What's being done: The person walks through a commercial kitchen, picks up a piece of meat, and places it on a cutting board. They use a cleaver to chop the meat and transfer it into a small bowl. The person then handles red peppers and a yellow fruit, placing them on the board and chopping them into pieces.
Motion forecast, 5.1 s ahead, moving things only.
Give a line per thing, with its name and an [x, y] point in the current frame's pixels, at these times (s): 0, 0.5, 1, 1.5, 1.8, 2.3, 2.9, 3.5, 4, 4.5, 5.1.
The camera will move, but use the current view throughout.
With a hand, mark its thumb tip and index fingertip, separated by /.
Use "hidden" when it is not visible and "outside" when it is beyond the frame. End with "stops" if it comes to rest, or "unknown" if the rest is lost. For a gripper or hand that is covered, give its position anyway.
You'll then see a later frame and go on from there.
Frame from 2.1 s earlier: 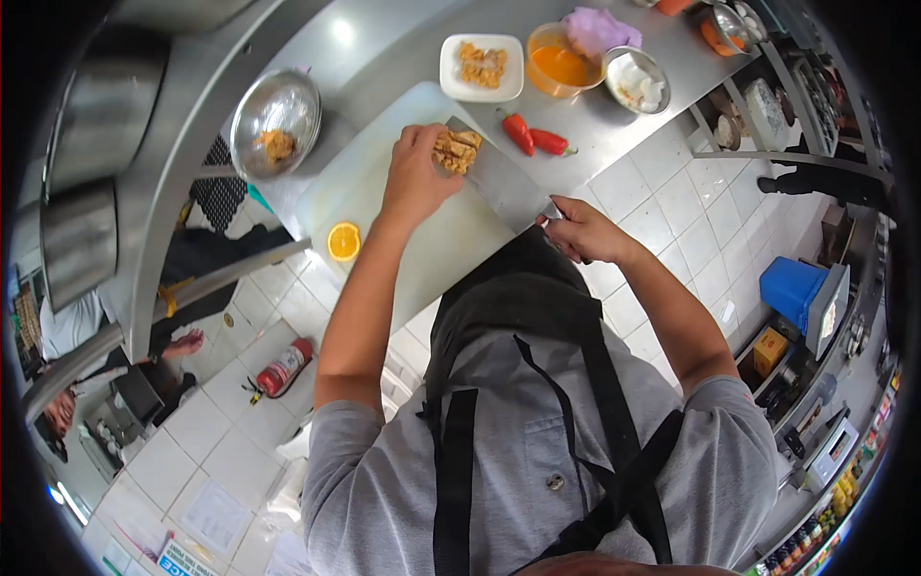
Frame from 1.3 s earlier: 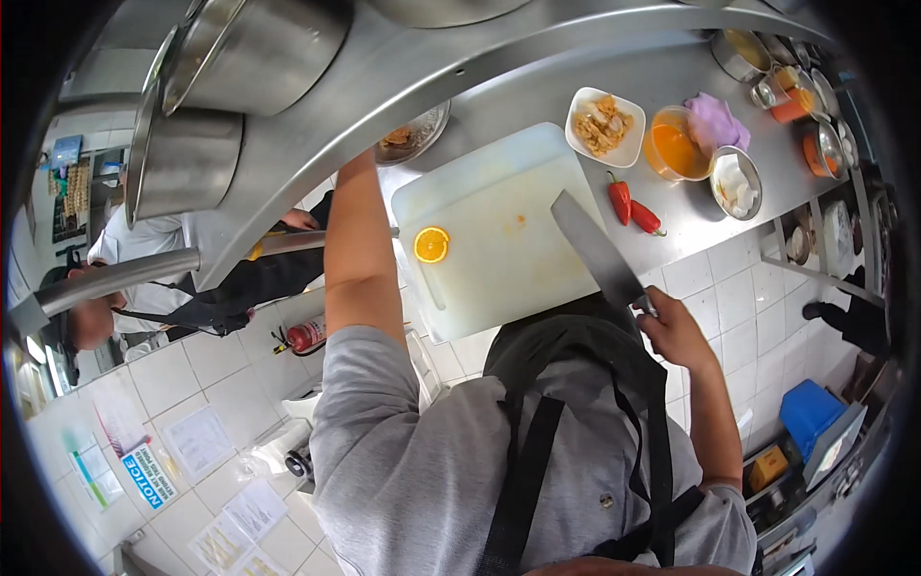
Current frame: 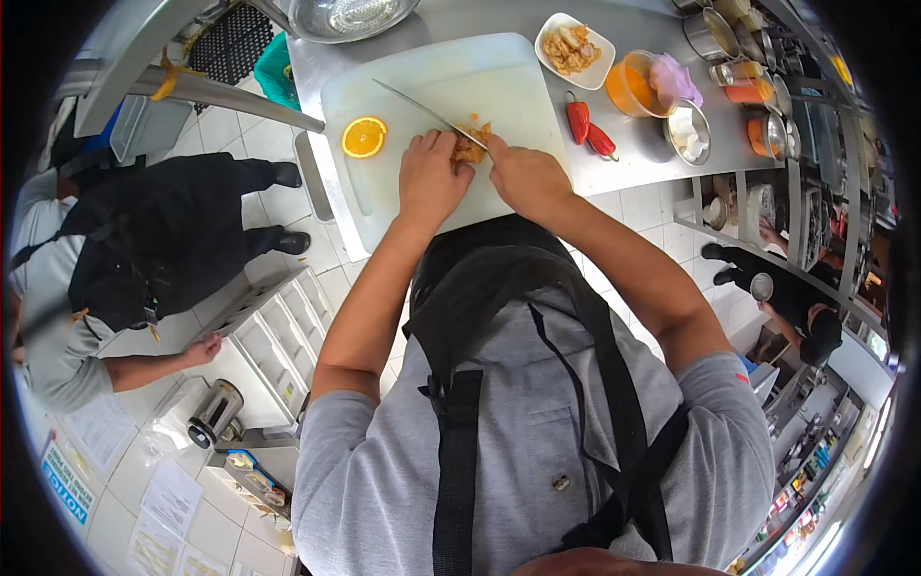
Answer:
steel cleaver: [436, 115] [497, 159] [480, 148] [434, 123] [555, 143] [531, 165] [603, 93] [613, 141] [556, 99] [492, 147] [488, 155]
piece of golden fried meat: [469, 144] [471, 138] [467, 139] [469, 137] [472, 139] [502, 113] [573, 39] [573, 50] stops
left hand: [459, 167]/[455, 147] [460, 165]/[453, 151] [453, 171]/[445, 153] [451, 175]/[449, 159] [443, 168]/[468, 114] [483, 133]/[506, 89] [539, 42]/[565, 23] [551, 39]/[567, 30] [441, 46]/[449, 26] [420, 96]/[417, 81] [567, 40]/[573, 35]
right hand: [505, 173]/[507, 157] [569, 215]/[570, 197] [556, 208]/[559, 191] [497, 183]/[500, 167] [578, 218]/[573, 204] [549, 223]/[546, 222] [605, 134]/[600, 141] [630, 208]/[621, 202] [579, 165]/[583, 155] [553, 206]/[548, 192] [533, 209]/[528, 193]

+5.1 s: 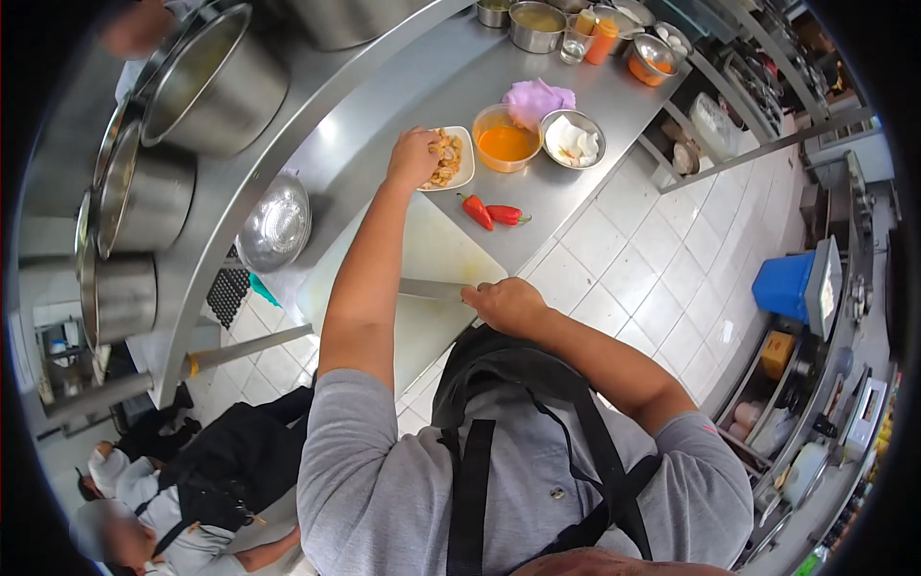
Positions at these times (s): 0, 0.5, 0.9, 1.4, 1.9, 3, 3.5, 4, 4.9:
steel cleaver: [429, 289] [425, 286] [424, 265] [422, 257] [438, 265] [424, 226] [420, 289] [423, 308] [472, 275]
left hand: [432, 149]/[435, 139] [429, 161]/[430, 154] [378, 183]/[369, 170] [379, 218]/[367, 195] [425, 188]/[414, 172] [337, 252]/[331, 241] [334, 399]/[325, 397] [359, 428]/[350, 426] [441, 328]/[399, 317]
right hand: [486, 307]/[477, 297] [488, 300]/[478, 290] [492, 272]/[482, 262] [482, 260]/[471, 253] [497, 272]/[487, 265] [489, 242]/[479, 233] [490, 267]/[478, 260] [496, 307]/[492, 294] [502, 312]/[510, 308]

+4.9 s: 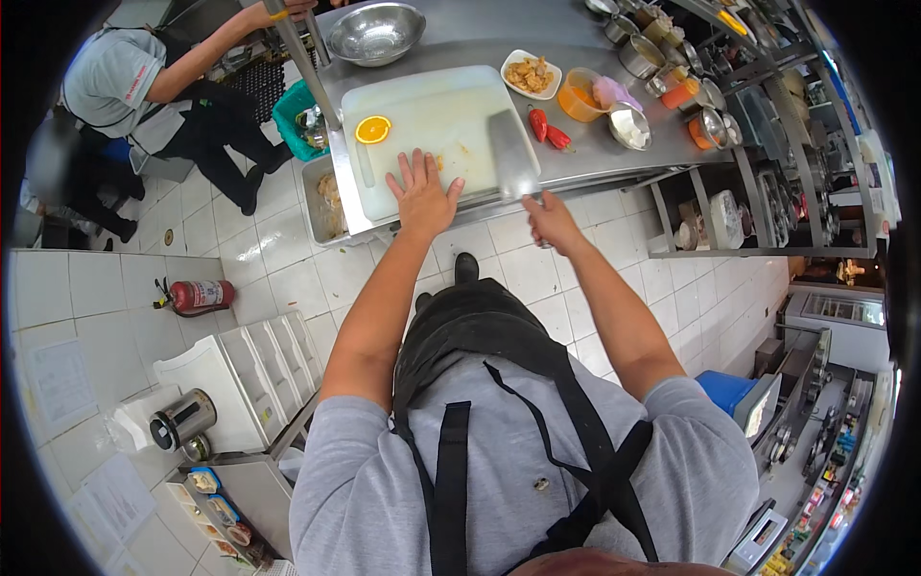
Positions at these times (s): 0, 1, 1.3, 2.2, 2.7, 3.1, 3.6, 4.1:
steel cleaver: [514, 156] [483, 120] [468, 122] [488, 128] [518, 135] [396, 214] [336, 206] [500, 183]
small fried meat scrap: [439, 163] [439, 163] [439, 163] [439, 163] [439, 163] [378, 204] [313, 206] hidden
left hand: [461, 181]/[429, 156] [423, 189]/[388, 179] [439, 196]/[402, 189] [415, 199]/[380, 192] [297, 279]/[280, 279] [290, 299]/[264, 289] [341, 232]/[329, 199] [306, 153]/[303, 140]
right hand: [520, 199]/[525, 205] [517, 146]/[528, 144] [510, 136]/[517, 133] [531, 149]/[535, 144] [533, 170]/[545, 169] [419, 248]/[427, 253] [375, 239]/[382, 236] [506, 229]/[514, 241]

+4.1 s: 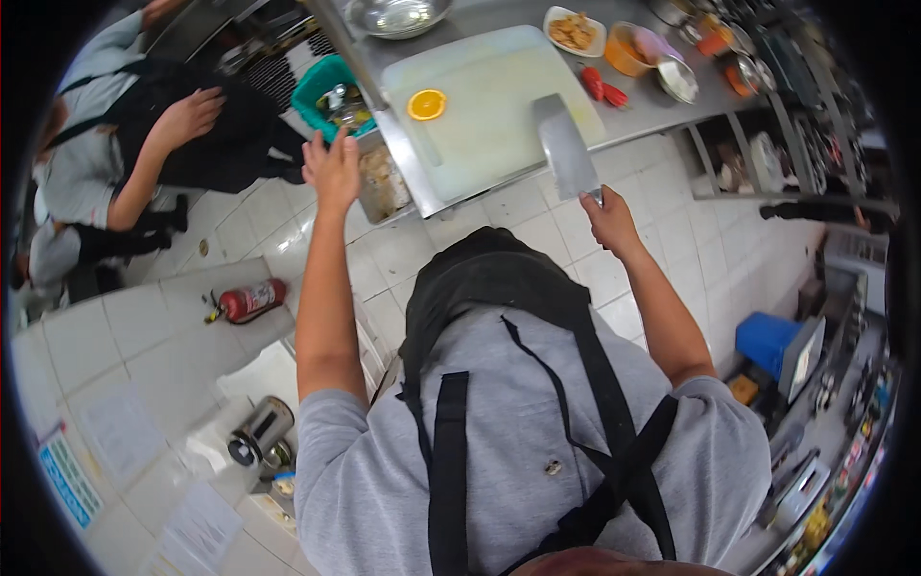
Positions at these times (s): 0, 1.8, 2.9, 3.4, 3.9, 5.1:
steel cleaver: [566, 148] [641, 250] [598, 128] [527, 95] [536, 92] [536, 92]
orange slice: [426, 104] [426, 104] [426, 104] [430, 104] [429, 102] [572, 23]
left hand: [355, 141]/[346, 127] [343, 177]/[333, 184] [414, 128]/[388, 117] [417, 112]/[397, 99] [414, 129]/[393, 125] [555, 31]/[556, 24]
right hand: [582, 197]/[588, 207] [642, 299]/[641, 304] [626, 173]/[625, 165] [574, 138]/[561, 114] [447, 107]/[432, 98] [578, 23]/[574, 19]

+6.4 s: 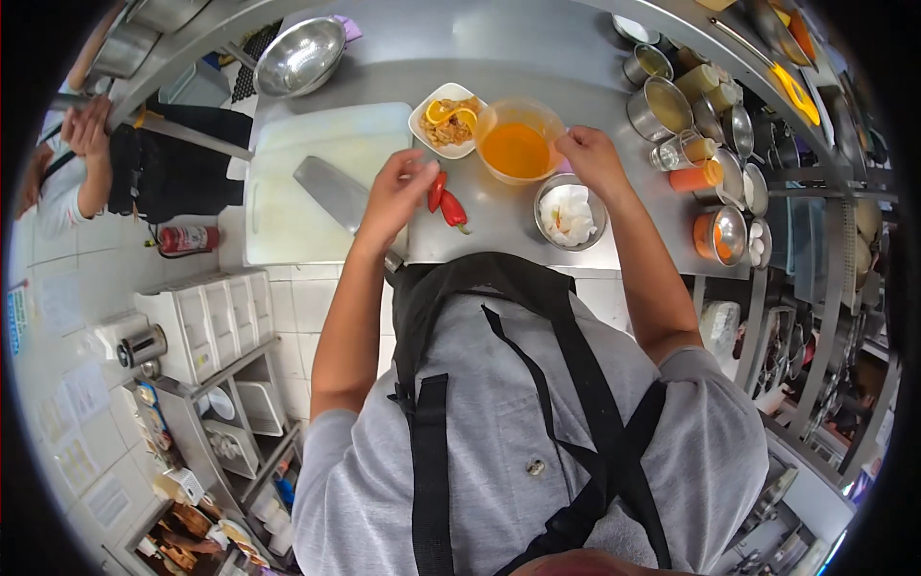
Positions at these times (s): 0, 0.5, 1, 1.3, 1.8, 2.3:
clear plastic tub of orange sauce: [518, 141] [483, 111] [498, 81] [477, 82] [469, 86] [462, 67]
left hand: [429, 166]/[419, 155] [446, 110]/[435, 105] [278, 211]/[250, 217] [276, 211]/[252, 216] stops
right hand: [560, 141]/[564, 152] [531, 111]/[509, 103] [520, 94]/[546, 61] [501, 99]/[530, 51] [496, 106]/[523, 55] [487, 84]/[516, 36]

